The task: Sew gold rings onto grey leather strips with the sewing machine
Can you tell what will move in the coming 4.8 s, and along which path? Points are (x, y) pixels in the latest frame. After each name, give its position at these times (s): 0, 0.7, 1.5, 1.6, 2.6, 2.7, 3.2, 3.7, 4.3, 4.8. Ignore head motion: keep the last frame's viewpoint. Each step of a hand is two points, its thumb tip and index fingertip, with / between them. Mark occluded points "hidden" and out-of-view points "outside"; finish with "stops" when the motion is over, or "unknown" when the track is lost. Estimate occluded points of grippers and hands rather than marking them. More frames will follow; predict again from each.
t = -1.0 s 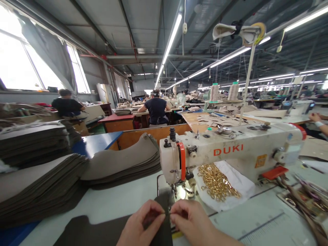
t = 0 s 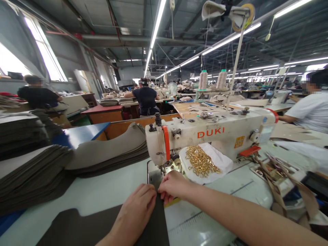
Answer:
grey leather panel: (105, 226) (106, 226) (111, 223) (111, 222) (114, 217) (114, 217) (113, 218) (108, 221) (108, 221) (123, 198)
small grey leather strip: (158, 192) (160, 192) hidden hidden hidden hidden hidden (160, 194) (160, 191) (164, 178)
left hand: (154, 194)/(158, 199) (154, 193)/(157, 199) (156, 192)/(158, 198) (156, 193)/(158, 198) (157, 192)/(158, 198) (157, 192)/(159, 198) (157, 192)/(160, 198) (157, 192)/(159, 199) (152, 195)/(162, 195) (161, 179)/(167, 181)
right hand: (159, 194)/(160, 196) (167, 194)/(164, 199) (174, 224)/(171, 222) (170, 224)/(169, 221) (162, 228)/(165, 221) (162, 228)/(165, 221) (160, 218)/(160, 208) (162, 218)/(159, 207) (161, 216)/(160, 207) (167, 195)/(168, 193)

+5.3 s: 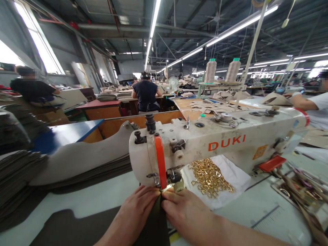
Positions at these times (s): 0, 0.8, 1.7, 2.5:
grey leather panel: (102, 227) (92, 238) (98, 230) outside
left hand: (158, 196)/(162, 196) (155, 201)/(162, 198) (154, 199)/(161, 195) (144, 221)/(154, 213)
right hand: (165, 215)/(165, 215) (165, 227)/(162, 227) (165, 223)/(164, 224) outside

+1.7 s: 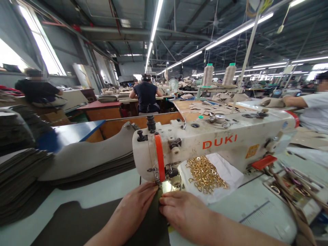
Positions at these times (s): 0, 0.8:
grey leather panel: (102, 220) outside
left hand: (154, 193)/(160, 191) (145, 213)/(153, 207)
right hand: (163, 216)/(163, 217) (155, 244)/(152, 241)

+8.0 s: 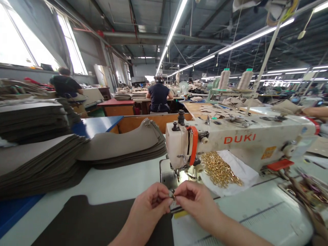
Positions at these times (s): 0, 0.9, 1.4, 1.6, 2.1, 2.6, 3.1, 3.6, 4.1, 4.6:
grey leather panel: (108, 222) (108, 222) (108, 222) (108, 222) (108, 222) (109, 217) (119, 232) (124, 234) (128, 226) (131, 223)
small grey leather strip: (171, 195) (169, 204) (170, 197) (171, 195) (169, 196) (176, 201) (172, 199) (174, 194) stops
left hand: (172, 202)/(169, 199) (169, 208)/(168, 207) (168, 204)/(163, 204) unknown
right hand: (176, 200)/(175, 199) (172, 213)/(173, 204) (178, 200)/(177, 202) (178, 200)/(178, 201) (174, 200)/(172, 199) (179, 203)/(180, 205) (172, 198)/(175, 203) (174, 195)/(175, 203) (183, 201)/(179, 204) (182, 203)/(180, 205)

